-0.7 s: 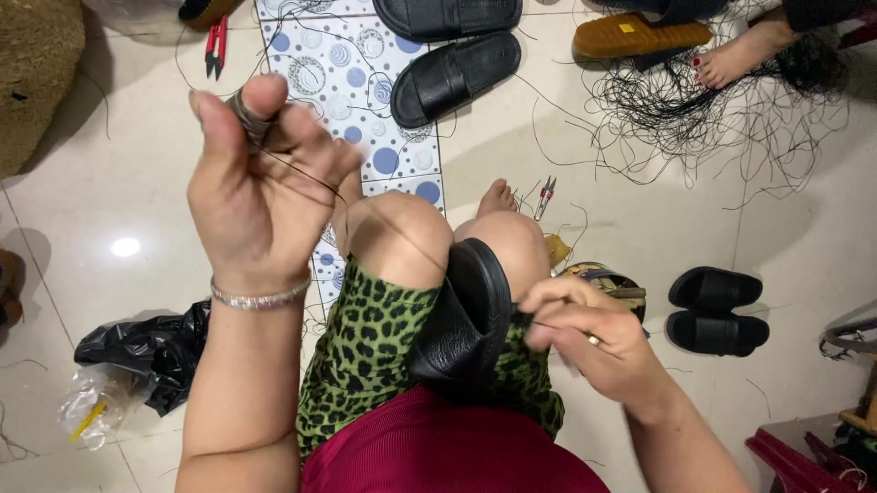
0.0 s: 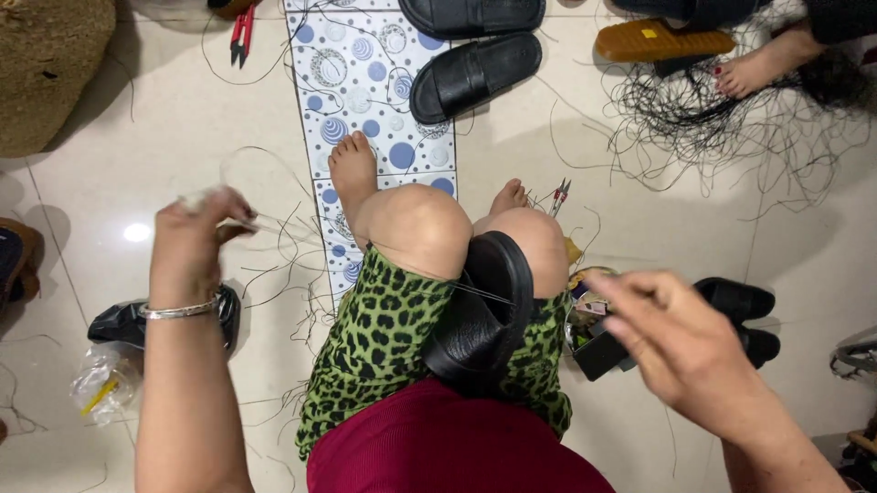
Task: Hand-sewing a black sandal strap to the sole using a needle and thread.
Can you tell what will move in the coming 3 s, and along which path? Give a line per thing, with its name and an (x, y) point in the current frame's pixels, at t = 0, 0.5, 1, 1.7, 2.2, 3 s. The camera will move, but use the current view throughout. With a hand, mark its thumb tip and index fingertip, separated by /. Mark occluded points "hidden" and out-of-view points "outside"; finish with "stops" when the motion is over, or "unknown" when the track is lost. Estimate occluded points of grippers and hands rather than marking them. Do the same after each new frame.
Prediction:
sewing awl with hooked needle: (612, 304) (570, 308) (544, 294) (564, 321) (649, 328) (870, 300)
black sewing thread: (473, 290) (487, 307) (488, 297) (506, 311) (540, 309) (498, 311)
left hand: (235, 200)/(241, 224) (497, 288)/(520, 263) (500, 270)/(506, 262) (491, 328)/(508, 311) (494, 289)/(502, 237) (424, 341)/(389, 358)
right hand: (614, 320)/(593, 272) (592, 333)/(543, 301) (550, 304)/(545, 297) (549, 317)/(555, 295) (636, 348)/(610, 310) outside/(861, 244)

